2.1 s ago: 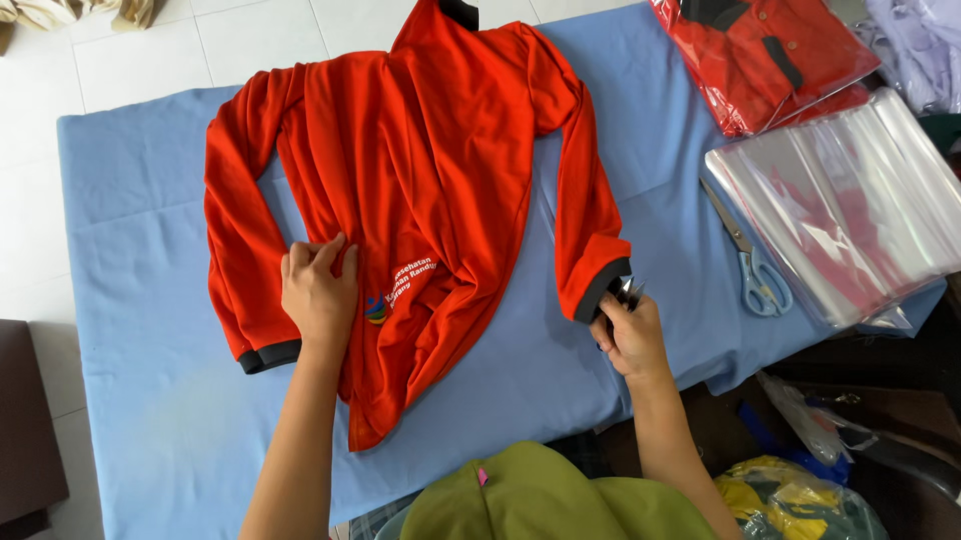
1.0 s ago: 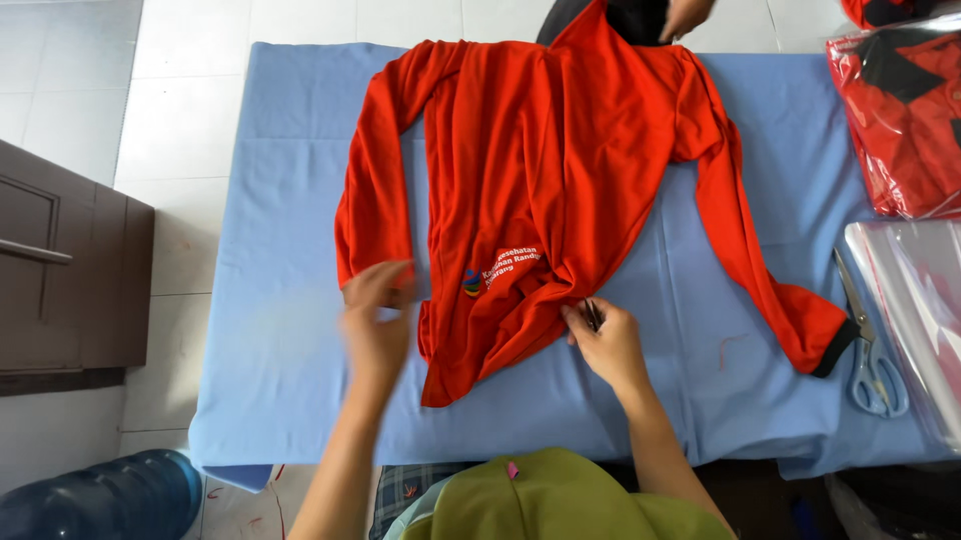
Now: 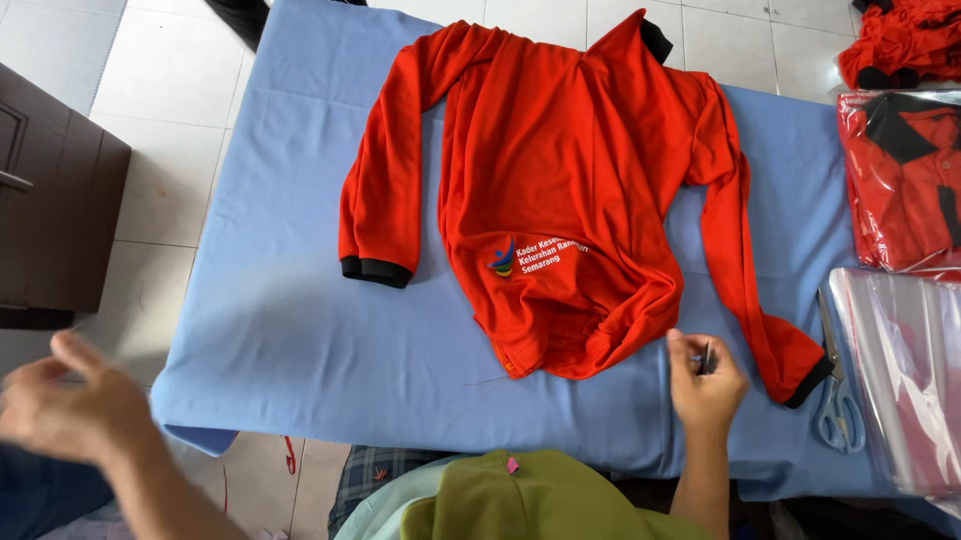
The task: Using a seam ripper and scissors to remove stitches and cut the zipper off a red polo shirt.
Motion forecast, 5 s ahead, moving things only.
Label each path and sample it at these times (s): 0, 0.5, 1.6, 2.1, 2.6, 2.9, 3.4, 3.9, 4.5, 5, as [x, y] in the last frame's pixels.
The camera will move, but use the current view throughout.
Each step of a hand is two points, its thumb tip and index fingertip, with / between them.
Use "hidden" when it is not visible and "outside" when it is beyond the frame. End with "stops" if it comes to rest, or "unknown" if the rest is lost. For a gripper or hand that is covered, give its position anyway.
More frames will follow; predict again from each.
red long-sleeved polo shirt: [559, 187] [569, 184] [545, 191] [543, 200] [545, 207] [535, 209] [528, 209] [524, 208] stops
small black thread snips: [704, 360] [695, 364] [646, 358] [708, 345] [749, 322] [511, 342] [471, 336] [461, 347] stops
left hand: [56, 338]/[66, 367] [518, 355]/[514, 330] [325, 288]/[317, 269] [325, 271]/[331, 268] [412, 319]/[430, 317] [399, 319]/[418, 315] [421, 336]/[418, 319] [421, 332]/[420, 315] [417, 328]/[410, 322] [424, 346]/[422, 331]
right hand: [675, 334]/[682, 349] [664, 358]/[665, 365] [601, 353]/[616, 329] [675, 333]/[679, 328] [725, 300]/[730, 303] [470, 332]/[469, 309] [433, 331]/[440, 332] [421, 342]/[425, 340] [417, 351]/[425, 331] [425, 335]/[428, 339]

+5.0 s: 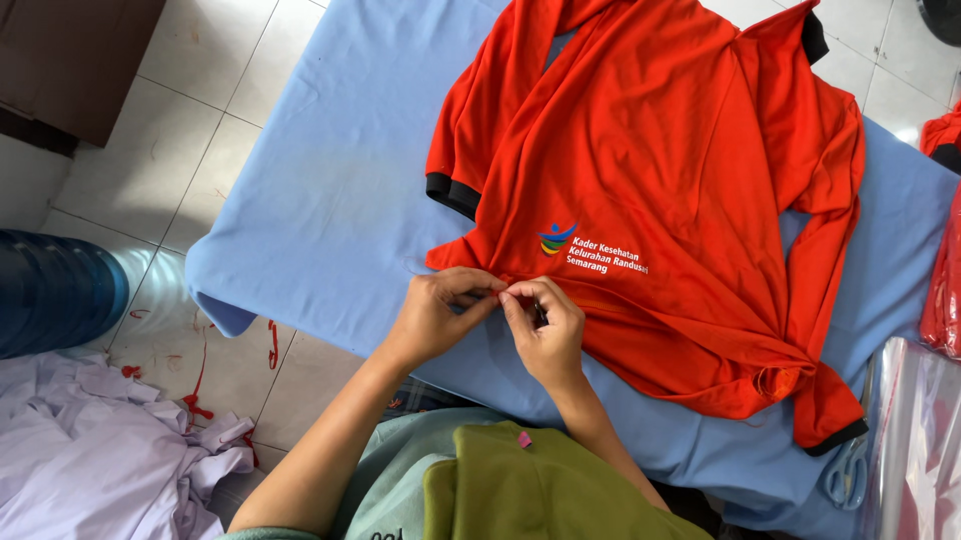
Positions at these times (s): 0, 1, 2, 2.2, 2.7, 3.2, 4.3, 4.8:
small black thread snips: [536, 314] [509, 307] [548, 306] [543, 300] [531, 295] [521, 302] stops
left hand: [499, 300]/[501, 284] [491, 287]/[494, 287] [496, 294]/[494, 294] [475, 276]/[482, 282] [426, 267]/[412, 258] [500, 288]/[498, 283] stops
right hand: [505, 289]/[507, 294] [498, 309]/[503, 314] [518, 296]/[526, 289] [511, 290]/[510, 292] [497, 288]/[501, 282] [507, 301]/[513, 301] [505, 298]/[513, 297] [510, 301]/[512, 307]

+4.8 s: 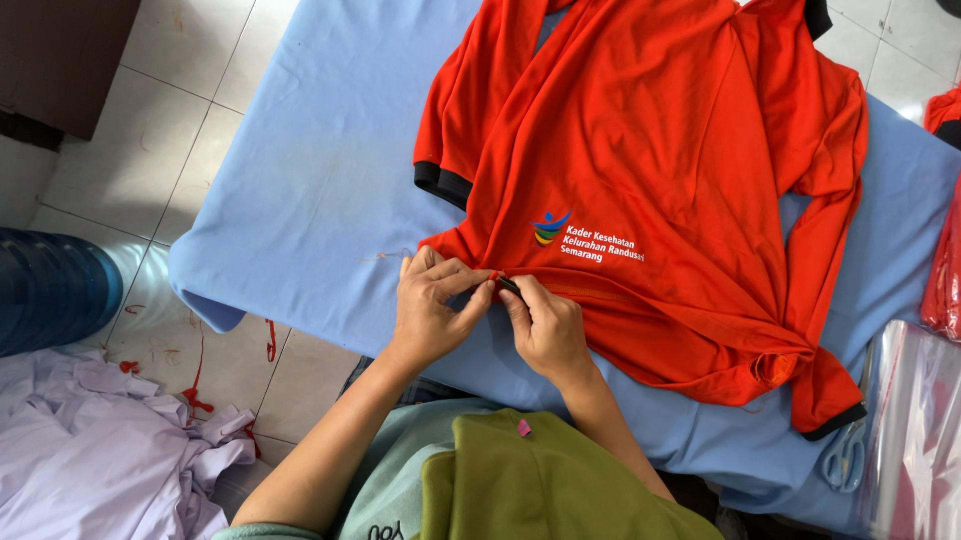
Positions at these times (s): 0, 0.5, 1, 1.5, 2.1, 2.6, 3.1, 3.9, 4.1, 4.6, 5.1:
small black thread snips: [509, 287] [531, 285] [537, 302] [524, 299] [529, 304] [528, 306] [529, 305] [529, 305] [549, 301] [661, 230] [616, 233]
left hand: [490, 280]/[494, 275] [494, 287]/[496, 288] [498, 288]/[495, 280] [500, 285]/[500, 281] [499, 287]/[499, 282] [498, 287]/[500, 283] [499, 289]/[502, 285] [501, 291]/[502, 286] [502, 296]/[510, 291] [471, 259]/[474, 266] [519, 282]/[528, 242]
right hand: [503, 291]/[506, 297] [493, 272]/[493, 274] [515, 297]/[505, 303] [504, 296]/[504, 316] [506, 295]/[510, 321] [508, 300]/[512, 325] [506, 296]/[503, 322] [508, 297]/[505, 320] [506, 303]/[514, 268] [633, 214]/[635, 222] [592, 221]/[583, 197]

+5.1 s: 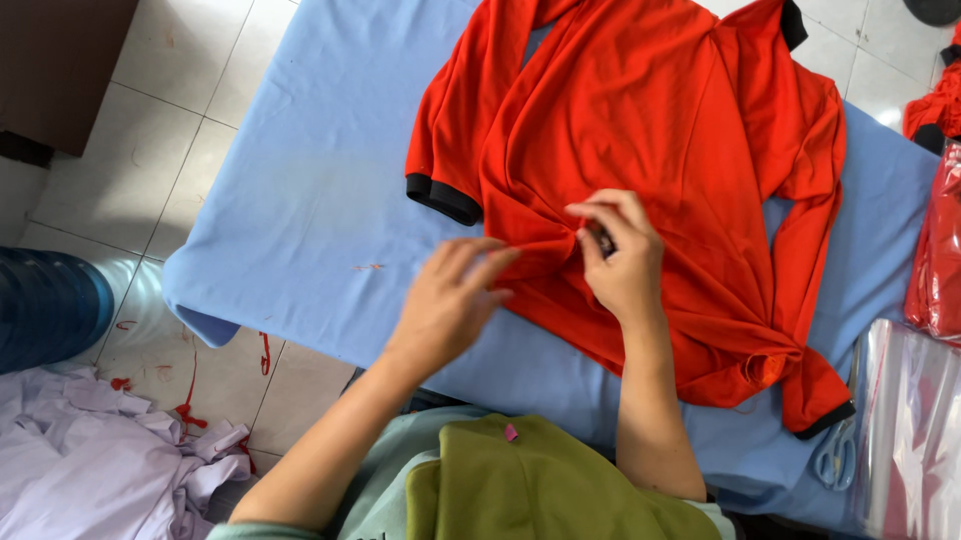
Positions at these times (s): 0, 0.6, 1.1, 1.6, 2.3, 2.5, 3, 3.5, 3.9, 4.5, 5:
small black thread snips: [602, 239] [566, 241] [561, 245] [550, 244] [541, 239] [550, 241] [519, 251] [524, 245] stops
left hand: [508, 289]/[516, 250] [427, 248]/[444, 268] [492, 254]/[491, 242] [476, 252]/[476, 236] [450, 230]/[458, 237] [470, 238]/[475, 228] [454, 233]/[455, 235] [466, 241]/[471, 224] [457, 245]/[456, 243] [453, 249]/[454, 249] [440, 227]/[448, 218]
right hand: [579, 227]/[569, 204] [533, 238]/[537, 242] [525, 247]/[522, 235] [529, 225]/[529, 213] [511, 235]/[512, 238] [516, 235]/[519, 238] [499, 237]/[507, 241] stops

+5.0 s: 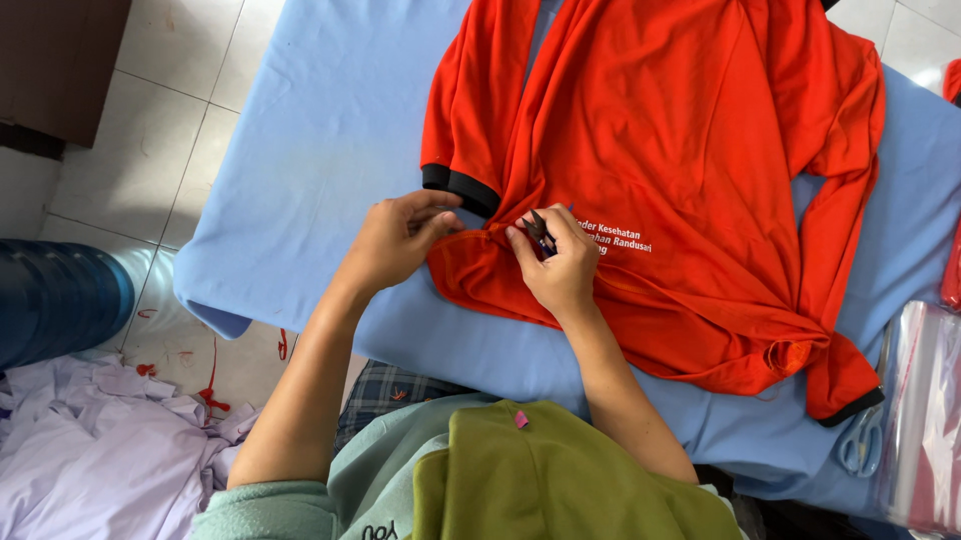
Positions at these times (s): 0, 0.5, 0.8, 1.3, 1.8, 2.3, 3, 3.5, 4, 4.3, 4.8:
small black thread snips: [541, 235] [525, 244] [538, 245] [535, 241] [535, 237] [556, 225] [513, 284] [530, 252] [538, 210] [539, 212] [505, 263]
left hand: [450, 217]/[458, 206] [471, 255]/[472, 247] [485, 244]/[488, 244] [475, 240]/[479, 237] [489, 262]/[485, 227] [470, 254]/[489, 267] [476, 248]/[483, 255] [479, 248]/[458, 236] [455, 254]/[460, 249] [479, 242]/[471, 241] [468, 240]/[464, 248]
right hand: [511, 225]/[518, 226] [489, 248]/[495, 239] [502, 242]/[502, 255] [500, 237]/[502, 252] [500, 235]/[502, 240] [520, 221]/[517, 230] [475, 279]/[475, 267] [511, 247]/[507, 247] [504, 208]/[514, 202] [506, 211]/[517, 207] [490, 258]/[498, 263]

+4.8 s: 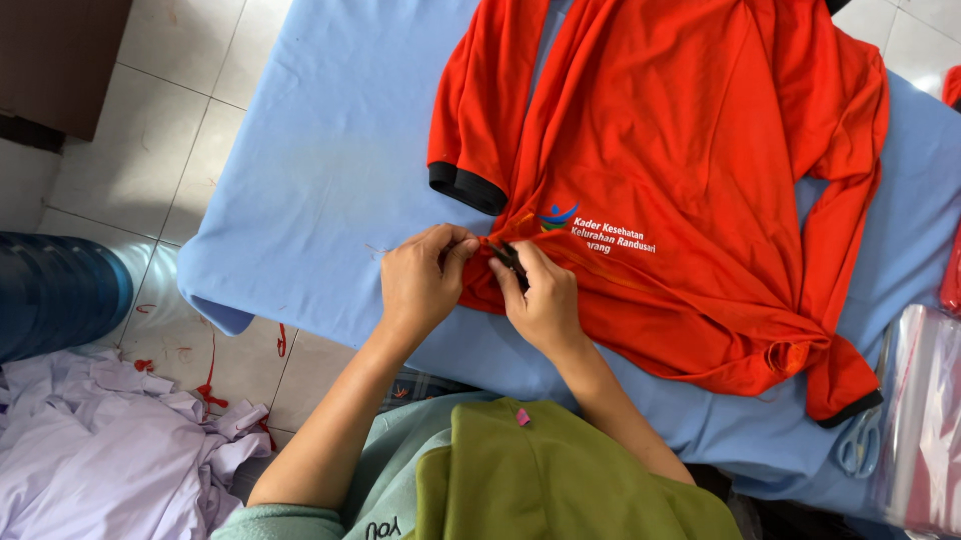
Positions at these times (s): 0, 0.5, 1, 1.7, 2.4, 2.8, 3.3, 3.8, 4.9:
small black thread snips: [510, 262] [506, 251] [498, 252] [511, 250] [487, 260] [482, 257] [427, 274] [425, 264] [417, 274]
left hand: [473, 239]/[469, 246] [476, 248]/[474, 255] [465, 248]/[467, 255] [460, 258]/[463, 267] [430, 268]/[394, 229] [403, 275]/[394, 286] [396, 272]/[389, 284] [400, 275]/[397, 287] [406, 275]/[402, 289]
right hand: [495, 257]/[503, 262] [492, 251]/[506, 249] [493, 252]/[499, 252] [499, 246]/[504, 250] [460, 252]/[464, 233] [464, 251]/[467, 235] [425, 280]/[436, 274] [424, 269]/[434, 263] [431, 266]/[424, 264]

